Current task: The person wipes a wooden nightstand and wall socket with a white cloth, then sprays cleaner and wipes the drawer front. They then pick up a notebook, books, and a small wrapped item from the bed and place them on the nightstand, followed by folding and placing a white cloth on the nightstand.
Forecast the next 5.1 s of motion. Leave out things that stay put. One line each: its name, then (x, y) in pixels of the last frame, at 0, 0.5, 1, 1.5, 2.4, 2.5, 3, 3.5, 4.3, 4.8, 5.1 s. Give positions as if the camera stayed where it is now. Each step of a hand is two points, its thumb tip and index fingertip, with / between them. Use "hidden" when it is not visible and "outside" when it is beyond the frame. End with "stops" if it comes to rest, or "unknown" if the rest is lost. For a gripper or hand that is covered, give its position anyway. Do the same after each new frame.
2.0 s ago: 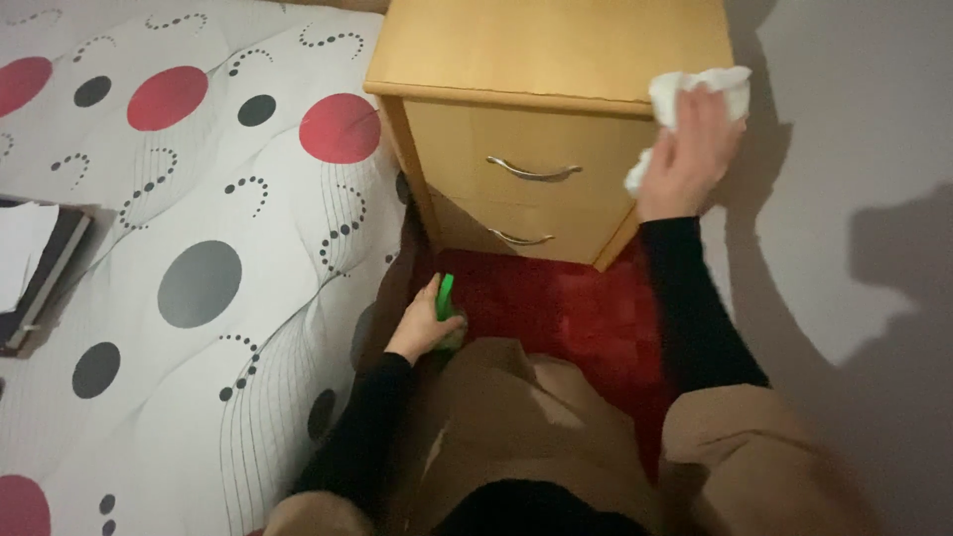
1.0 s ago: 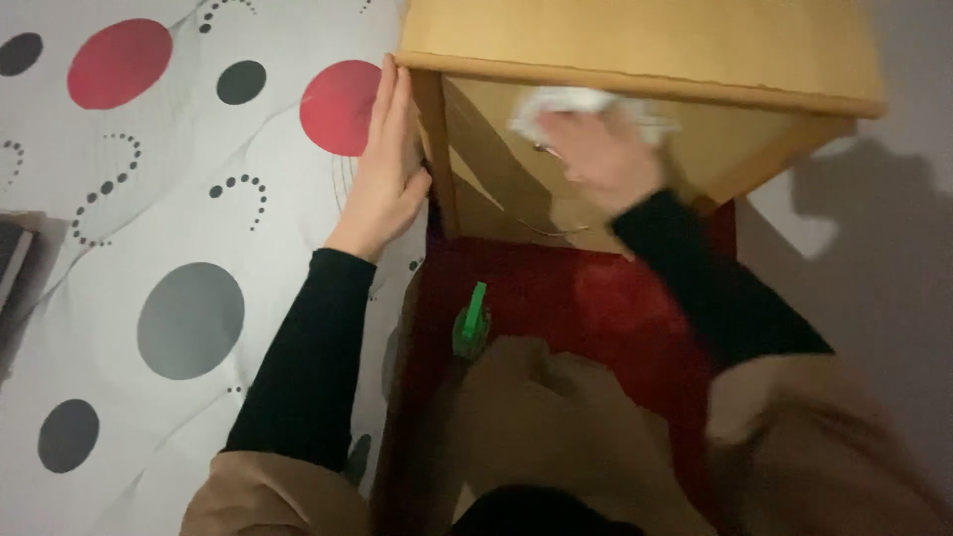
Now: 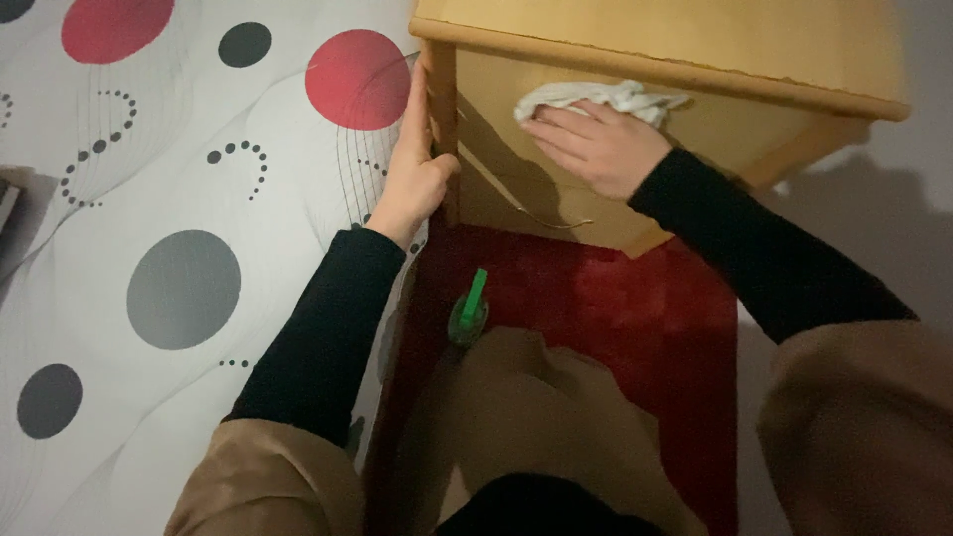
crumpled white cleaning cloth: (599, 103) (511, 140) (497, 97) (641, 110) (642, 132) (644, 134) (706, 134) (699, 179) (533, 166) (587, 198) (645, 211)
left hand: (449, 167)/(421, 63) (440, 163)/(414, 77) (445, 170)/(416, 85) (446, 166)/(420, 81) (458, 165)/(421, 81) (460, 166)/(422, 82) (471, 161)/(422, 77) (468, 156)/(421, 74) (471, 162)/(427, 74) (478, 170)/(422, 88) (482, 167)/(421, 88)
right hand: (569, 157)/(535, 135) (504, 181)/(481, 148) (477, 115)/(445, 85) (615, 116)/(582, 94) (598, 148)/(578, 136) (598, 147)/(579, 137) (671, 143)/(654, 128) (680, 194)/(711, 167) (495, 198)/(538, 163) (596, 222)/(568, 203) (638, 231)/(618, 216)

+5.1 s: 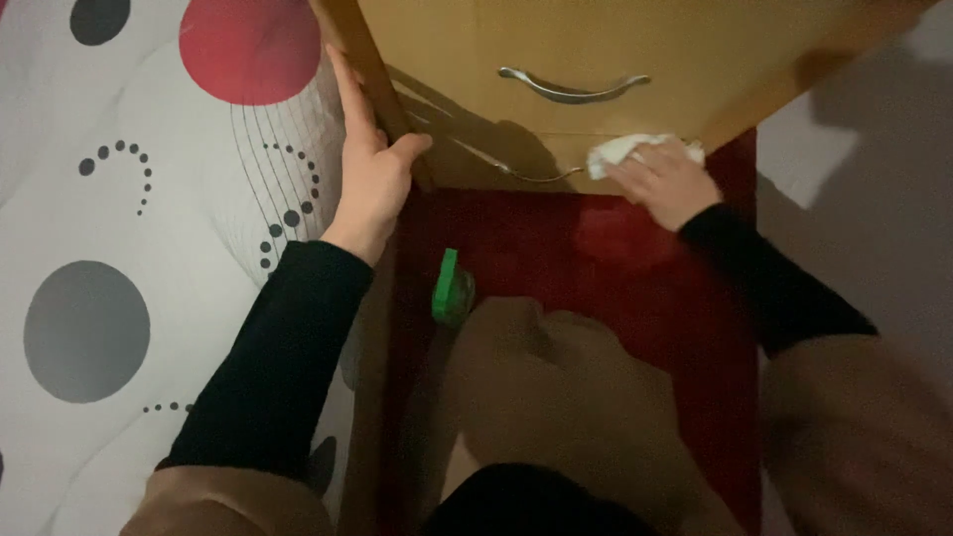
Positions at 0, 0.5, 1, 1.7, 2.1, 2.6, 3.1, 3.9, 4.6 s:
crumpled white cleaning cloth: (637, 153) (461, 151) (553, 161) (516, 186) (480, 185) (677, 131) (655, 86) (713, 95) outside
green-topped spray bottle: (451, 290) (451, 290) (451, 290) (451, 290) (451, 290) (455, 286) (467, 296) (468, 293) (444, 271)
left hand: (425, 134)/(329, 44) (424, 148)/(339, 74) (423, 152)/(349, 91) (427, 149)/(343, 82) (454, 222)/(438, 222) (435, 247)/(439, 264) (463, 301)/(440, 274) (465, 314)/(437, 283) (472, 210)/(424, 161)
right hand: (631, 178)/(606, 163) (457, 197)/(435, 165) (540, 180)/(529, 169) (516, 216)/(509, 211) (473, 204)/(460, 187) (656, 164)/(639, 142) (633, 123)/(606, 89) (680, 127)/(654, 105) outside

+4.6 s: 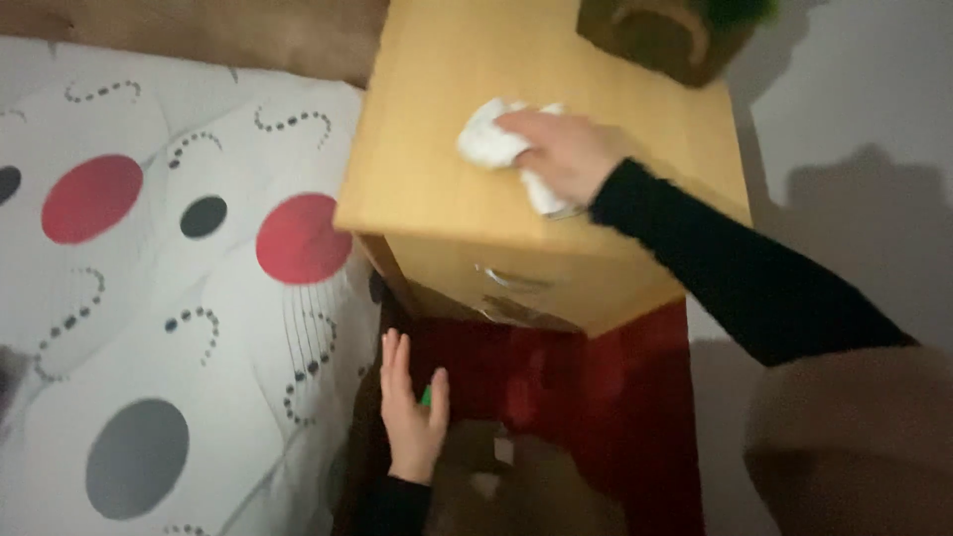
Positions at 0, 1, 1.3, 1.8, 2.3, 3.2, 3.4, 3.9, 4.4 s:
crumpled white cleaning cloth: (514, 149) outside (331, 62) outside outside stops
white paper sheets: hidden outside outside outside outside (81, 282) (66, 281) (39, 289) (39, 289)
left hand: (437, 373)/(406, 338) (349, 146)/(295, 111) (325, 209)/(275, 176) outside outside outside outside outside outside
right hand: (527, 149)/(505, 117) (386, 167)/(353, 129) (400, 241)/(358, 230) (149, 250)/(108, 252) outside (188, 306)/(218, 262) (199, 289)/(208, 217) (139, 417)/(148, 389) outside

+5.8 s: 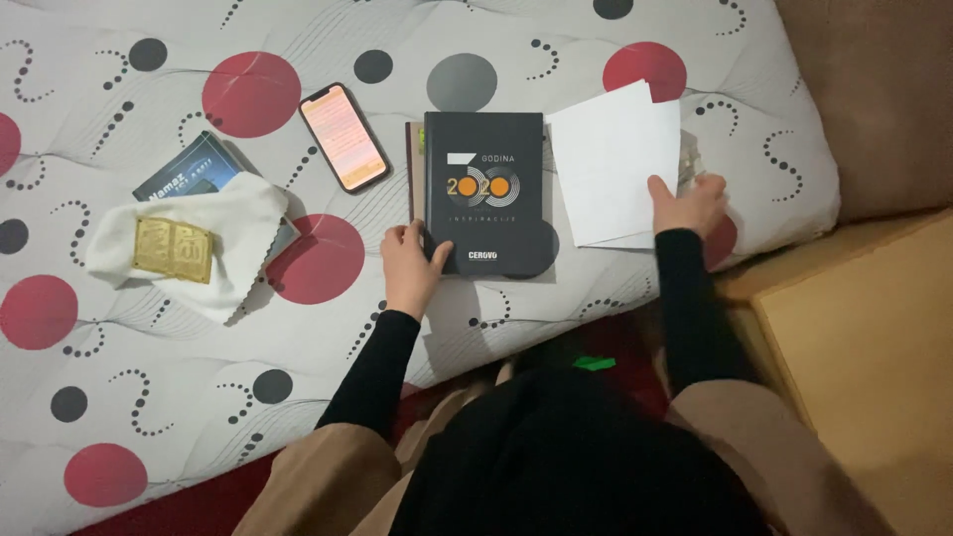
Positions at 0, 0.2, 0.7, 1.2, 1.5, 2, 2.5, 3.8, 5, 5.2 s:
white paper sheets: (615, 167) (604, 175) (523, 205) (460, 197) (463, 201) (354, 192) stops
black 2020 notebook: (484, 194) (469, 188) (469, 188) (469, 188) (447, 210) (268, 225) stops
brown notebook: (415, 171) (410, 167) (410, 167) (410, 167) (416, 199) (381, 191) stops
dark blue Namaz book: (205, 182) (205, 182) (205, 182) (205, 182) (205, 182) (205, 182) (204, 192) (472, 127) (488, 183) (515, 177)
light blue Allah book: hidden hidden hidden hidden hidden hidden hidden (443, 164) (364, 186) (449, 184)
small gold book-shaped item: (173, 249) (173, 249) (173, 249) (173, 249) (173, 249) (173, 249) (182, 253) (286, 267) stops
white cloth with scalloped edge: (213, 246) (213, 246) (213, 246) (213, 246) (213, 246) (213, 246) (215, 241) (264, 241) (273, 238) (273, 238)
left hand: (448, 246)/(416, 226) (459, 243)/(432, 211) (489, 214)/(486, 201) (446, 192)/(435, 184) (390, 216)/(373, 203) (151, 254)/(172, 266) (196, 251)/(185, 255) (272, 269)/(241, 253) (328, 209)/(322, 202) (409, 188)/(404, 174)
right hand: (641, 188)/(685, 181) (619, 195)/(639, 183) (552, 211)/(555, 191) (523, 183)/(538, 170) (514, 194)/(555, 189) (382, 185)/(388, 168) (258, 236)/(292, 205) (485, 183)/(461, 181) (502, 217)/(526, 203) (521, 201)/(538, 194)

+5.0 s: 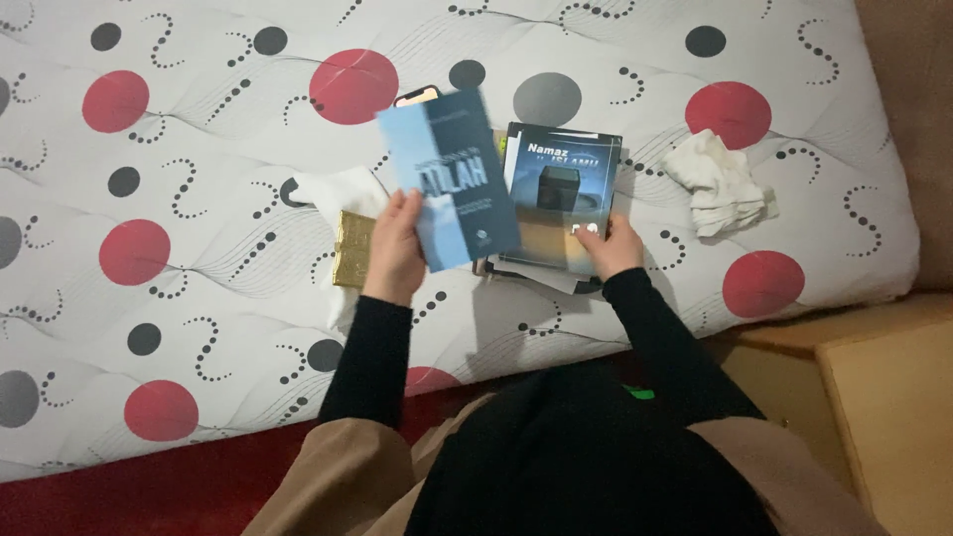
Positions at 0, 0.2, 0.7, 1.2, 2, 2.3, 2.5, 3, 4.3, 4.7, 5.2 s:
white paper sheets: (548, 278) (548, 278) (548, 278) (562, 321) (833, 512) (862, 482) (803, 499) (786, 435) (914, 411) (929, 400) outside
black 2020 notebook: (566, 272) (566, 272) (566, 272) (636, 262) outside outside outside outside outside outside outside
brown notebook: (482, 266) (482, 266) (482, 266) (519, 192) outside outside outside (934, 395) outside outside outside
dark blue Namaz book: (563, 194) (589, 192) (594, 180) (622, 232) outside (932, 480) outside (928, 366) outside outside outside
light blue Allah book: (450, 179) (527, 190) (542, 192) (582, 237) outside (897, 448) (946, 438) (889, 361) outside outside outside
left hand: (416, 194)/(407, 188) (489, 187)/(484, 174) (521, 189)/(493, 179) (565, 221)/(521, 210) (944, 415)/(904, 376) (829, 410)/(842, 412) (878, 393)/(877, 379) (815, 350)/(809, 307) outside outside outside
right hand: (572, 228)/(596, 219) (592, 216)/(608, 213) (578, 197)/(605, 196) (599, 219)/(633, 227) outside outside outside outside (922, 469)/outside (909, 451)/outside (935, 446)/outside

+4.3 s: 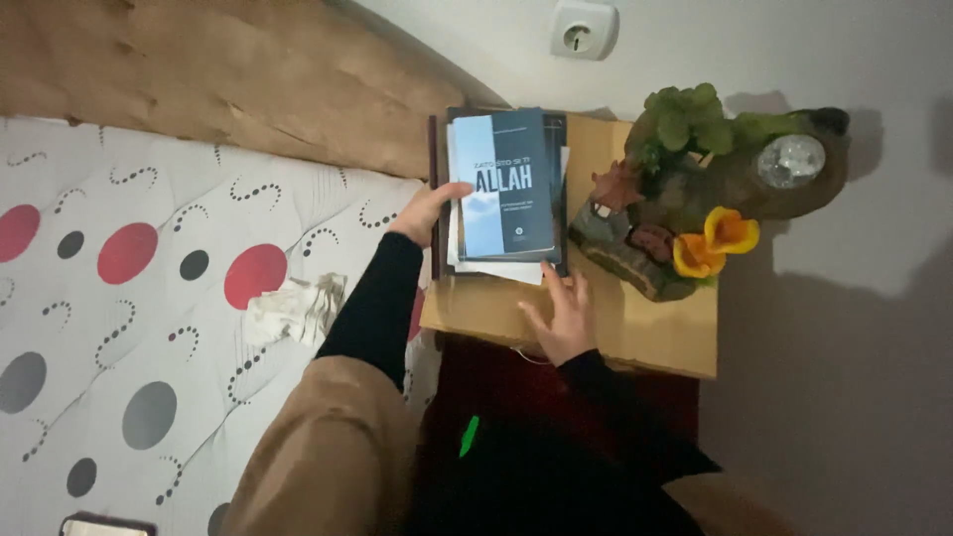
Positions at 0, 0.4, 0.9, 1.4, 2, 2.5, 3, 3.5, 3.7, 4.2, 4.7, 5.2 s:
white paper sheets: (506, 270) (509, 252) (510, 224) (509, 217) (498, 207) (484, 214) (513, 207) (570, 133) (570, 132) (570, 132) (570, 132) hidden
black 2020 notebook: (509, 201) (516, 198) (519, 178) (518, 176) (535, 165) (535, 165) (535, 165) (535, 165) (535, 165) (535, 165) (535, 165) hidden
brown notebook: (438, 176) (469, 139) (463, 149) (464, 146) (458, 154) (458, 154) (458, 154) (458, 154) (458, 154) (458, 154) (458, 154) hidden
dark blue Namaz book: (542, 186) (564, 166) (551, 144) (554, 139) (561, 132) (555, 138) (562, 118) (550, 142) (543, 139) (551, 139) (538, 155) hidden
light blue Allah book: (503, 182) (522, 162) (513, 133) (514, 133) (513, 126) (502, 129) (512, 89) (504, 145) (506, 136) (508, 141) (499, 145) hidden
left hand: (486, 186)/(470, 176) (486, 150)/(471, 150) (470, 210)/(439, 184) (485, 226)/(453, 185) (479, 194)/(459, 183) (449, 187)/(442, 172) (472, 179)/(465, 176) (461, 190)/(458, 190) (472, 186)/(468, 192) (475, 173)/(466, 153) (400, 289)/(399, 266) outside
right hand: (525, 305)/(543, 263) (529, 291)/(538, 250) (551, 257)/(550, 219) (524, 246)/(534, 223) (521, 208)/(542, 184) (519, 163)/(529, 182) (551, 146)/(557, 146) (536, 188)/(550, 179) (544, 178)/(562, 160) (516, 186)/(555, 168) (476, 251)/(489, 215) (279, 429)/(271, 414)

